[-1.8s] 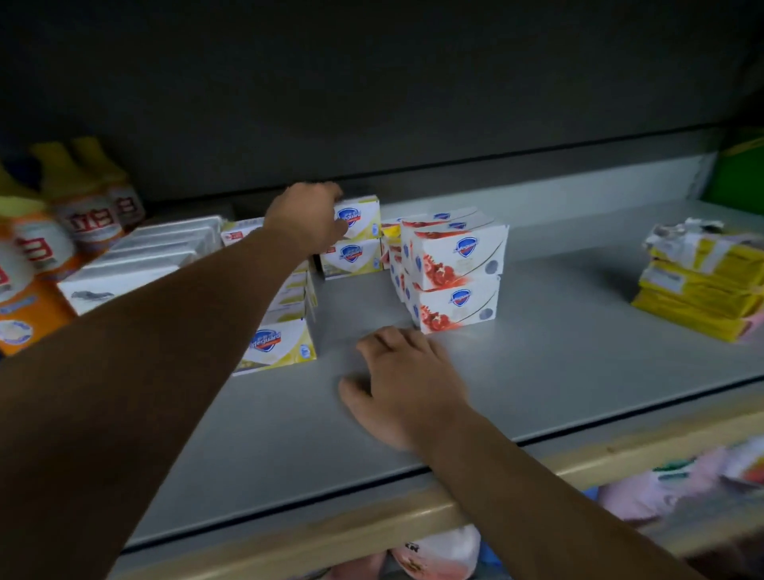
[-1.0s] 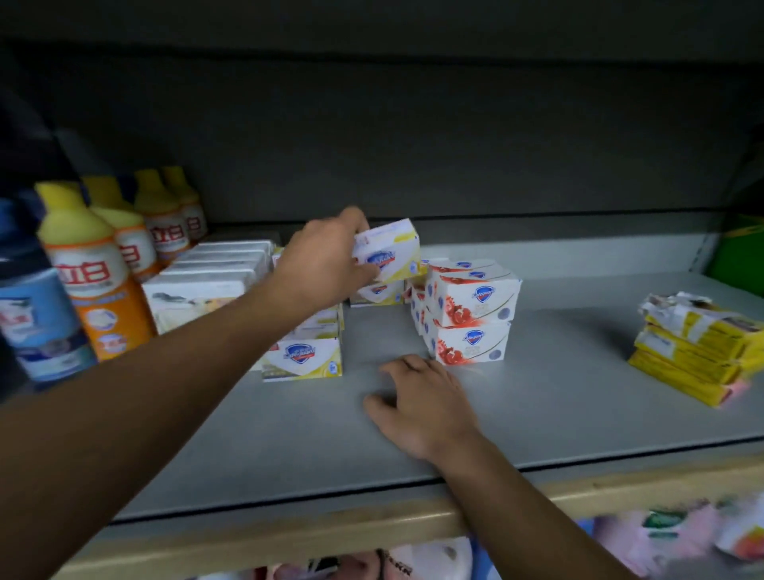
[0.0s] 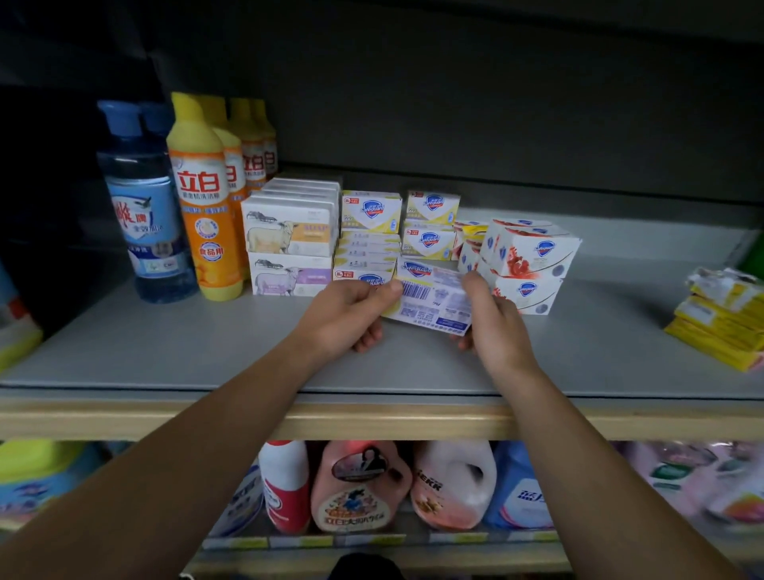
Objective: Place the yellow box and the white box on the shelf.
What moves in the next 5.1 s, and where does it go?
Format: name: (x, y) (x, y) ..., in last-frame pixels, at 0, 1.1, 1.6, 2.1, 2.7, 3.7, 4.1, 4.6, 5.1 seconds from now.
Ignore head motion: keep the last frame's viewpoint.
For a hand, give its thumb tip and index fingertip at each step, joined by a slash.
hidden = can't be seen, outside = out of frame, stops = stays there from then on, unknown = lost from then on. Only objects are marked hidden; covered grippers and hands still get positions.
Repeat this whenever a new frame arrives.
yellow and white soap box: (429, 298) (417, 301) (421, 319) (409, 233) (367, 218) stops
yellow and white soap box: (429, 242) (429, 242) (429, 242) (429, 242) (429, 242) (429, 242) (435, 243) (421, 252) (462, 222)
left hand: (396, 280)/(381, 317) (390, 300)/(392, 285) (378, 325)/(372, 311) (348, 330)/(344, 322) (348, 334)/(346, 323) (417, 242)/(421, 219) (464, 238)/(457, 216) (447, 246)/(430, 227) (490, 203)/(476, 184)
right hand: (467, 273)/(442, 306) (429, 324)/(437, 284) (427, 319)/(435, 282) (407, 237)/(416, 200) (367, 219)/(373, 190) (441, 326)/(449, 311) (445, 324)/(450, 311) (442, 326)/(448, 308) (438, 327)/(453, 302)

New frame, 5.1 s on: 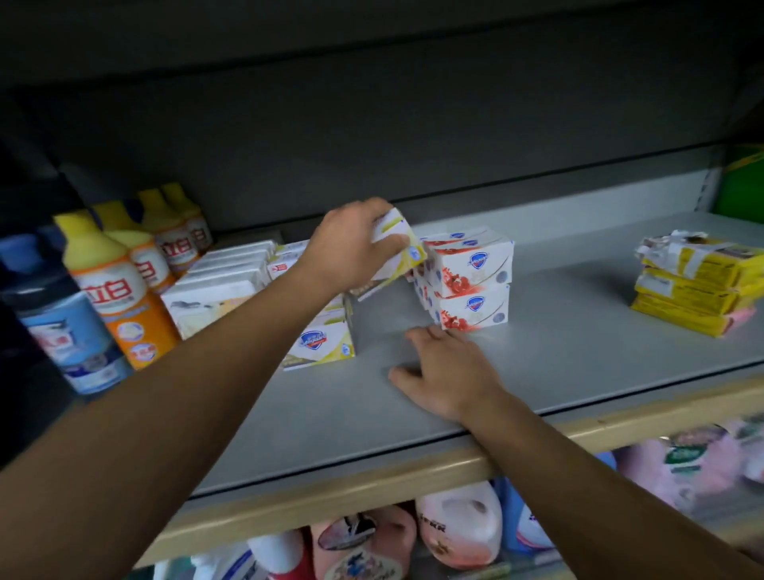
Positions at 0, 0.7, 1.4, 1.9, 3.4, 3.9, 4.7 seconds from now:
yellow and white soap box: (390, 254) (354, 363) (366, 354) (364, 356) (314, 286) (300, 280) (303, 281)
left hand: (404, 234)/(389, 216) (320, 351)/(332, 336) (342, 390)/(336, 323) (331, 364)/(332, 345) (244, 396)/(234, 389) (232, 397)/(237, 387) (249, 277)/(243, 268)
right hand: (390, 369)/(405, 334) (367, 356)/(382, 337) (389, 348)/(398, 312) (390, 374)/(392, 335) (319, 286)/(320, 250) (300, 278)/(302, 247) (352, 227)/(358, 203)

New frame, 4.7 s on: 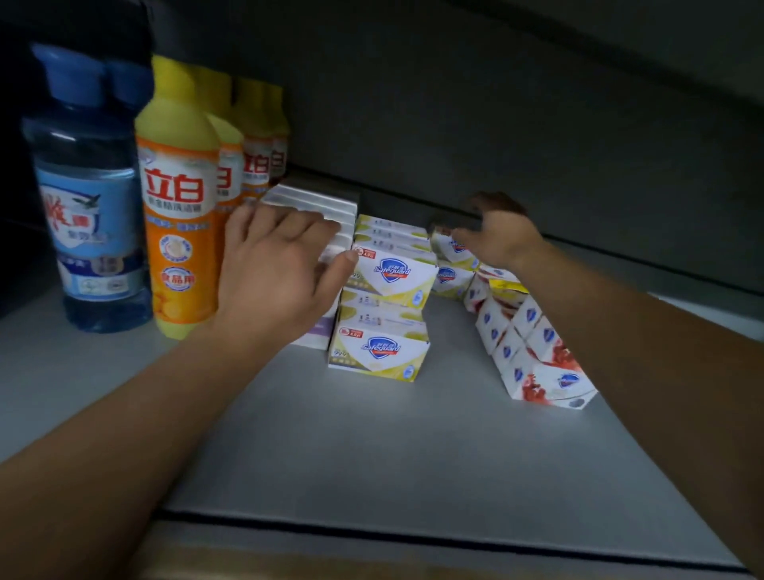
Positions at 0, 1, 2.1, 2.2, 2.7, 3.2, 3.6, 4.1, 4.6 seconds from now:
yellow and white soap box: (455, 245) (485, 211) (399, 400) (405, 408) (419, 414) (417, 398) (414, 416) (421, 438) (411, 410)
left hand: (350, 246)/(332, 228) (347, 246)/(332, 228) (354, 356)/(366, 375) (364, 359)/(373, 387) (379, 377)/(378, 412) (377, 406)/(379, 370) (377, 421)/(376, 385) (384, 404)/(393, 411) (296, 400)/(283, 362)
right hand: (451, 231)/(465, 207) (484, 213)/(495, 183) (417, 461)/(446, 383) (444, 434)/(448, 416) (482, 416)/(459, 425) (452, 432)/(473, 379) (448, 462)/(465, 409) (452, 437)/(469, 389) (415, 420)/(415, 365)

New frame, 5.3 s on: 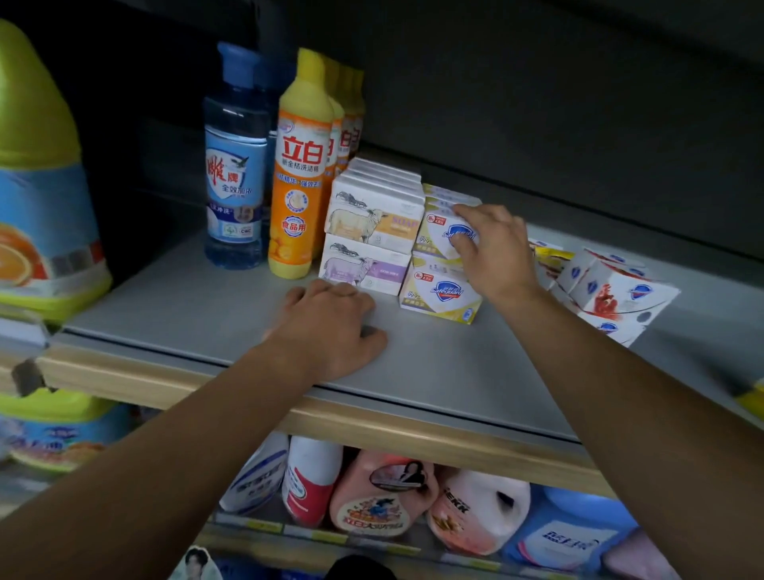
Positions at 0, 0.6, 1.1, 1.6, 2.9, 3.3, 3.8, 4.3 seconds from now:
yellow and white soap box: (500, 248) (500, 248) (500, 248) (502, 251) (575, 231) (507, 313) (515, 323) (510, 341)
left hand: (379, 329)/(367, 311) (381, 329)/(371, 305) (535, 244)/(534, 219) (531, 248)/(511, 227) (577, 229)/(580, 207) (512, 289)/(512, 275) (478, 306)/(473, 320) (472, 343)/(484, 297)
right hand: (457, 230)/(459, 201) (508, 321)/(520, 295) (511, 347)/(512, 327) (513, 351)/(515, 335) (513, 346)/(532, 309) (509, 348)/(525, 278) (558, 308)/(507, 338) (511, 362)/(542, 305)

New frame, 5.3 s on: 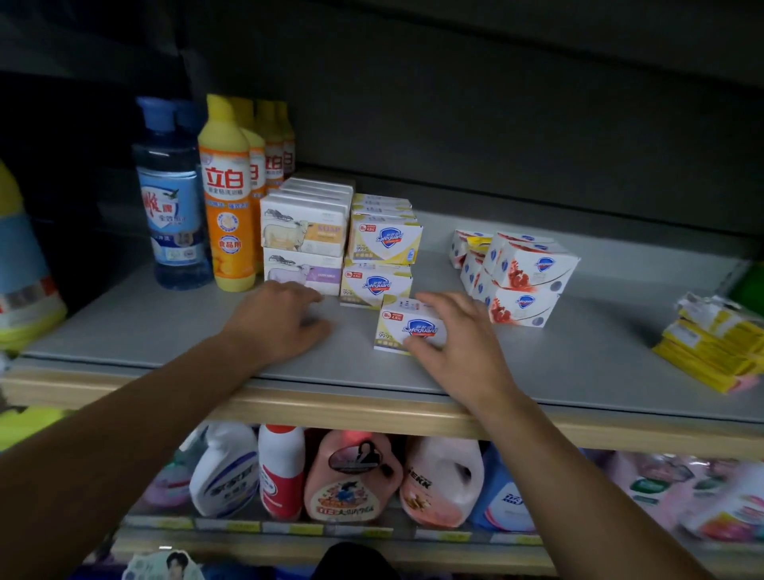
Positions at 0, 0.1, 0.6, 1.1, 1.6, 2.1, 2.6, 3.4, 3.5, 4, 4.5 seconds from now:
yellow and white soap box: (413, 329) (409, 326) (379, 244) (378, 244) (381, 247) stops
left hand: (332, 320)/(314, 315) (331, 322)/(306, 325) (329, 323)/(319, 310) (330, 322)/(321, 308) (333, 323)/(324, 304) (360, 331)/(345, 272) (361, 319)/(353, 276) (369, 325)/(360, 271) (363, 314)/(351, 257) (357, 306)/(363, 255) (357, 305)/(365, 261)
right hand: (408, 337)/(417, 294) (406, 332)/(411, 291) (378, 249)/(383, 213) (378, 246)/(382, 211) (379, 249)/(403, 204) (396, 300)/(397, 280) (397, 301)/(392, 278) (396, 297)/(400, 268) (396, 296)/(408, 257) (401, 292)/(401, 257) (399, 293)/(401, 261)

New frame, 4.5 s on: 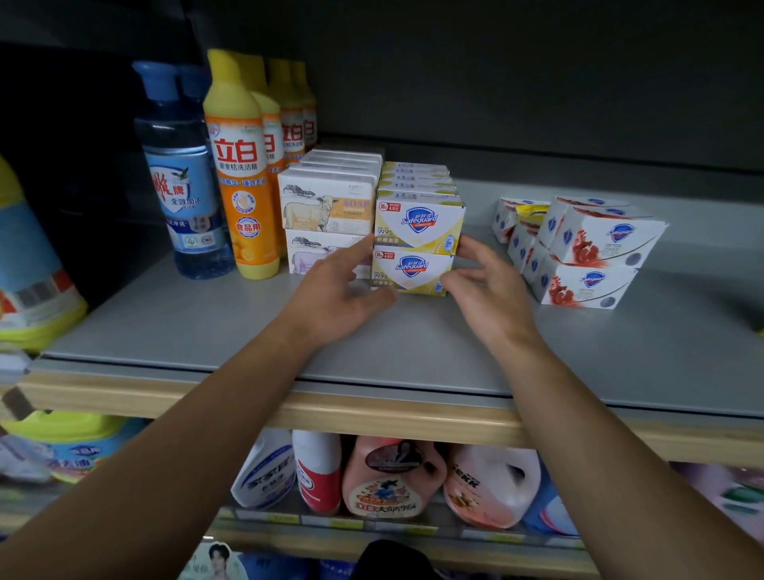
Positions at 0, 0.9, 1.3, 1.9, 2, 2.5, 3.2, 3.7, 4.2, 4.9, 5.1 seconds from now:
white soap box with red pomegranate print: (616, 239) (604, 240) (619, 231) (536, 300) (534, 305) (560, 303) (561, 299) (549, 324) (532, 161) (485, 188) (480, 194)
left hand: (391, 290)/(398, 238) (523, 336)/(511, 303) (520, 332)/(508, 297) (505, 281)/(502, 276) (503, 270)/(508, 279) (522, 284)/(516, 305) (522, 299)/(523, 275) (538, 322)/(531, 276) (519, 160)/(521, 129) (476, 191)/(481, 170) (467, 203)/(470, 177)
right hand: (439, 275)/(440, 236) (611, 263)/(623, 208) (630, 245)/(643, 198) (548, 349)/(571, 270) (549, 342)/(566, 278) (602, 305)/(580, 300) (572, 329)/(589, 288) (594, 296)/(602, 274) (596, 208)/(608, 180) (583, 221)/(585, 195) (583, 222)/(585, 196)

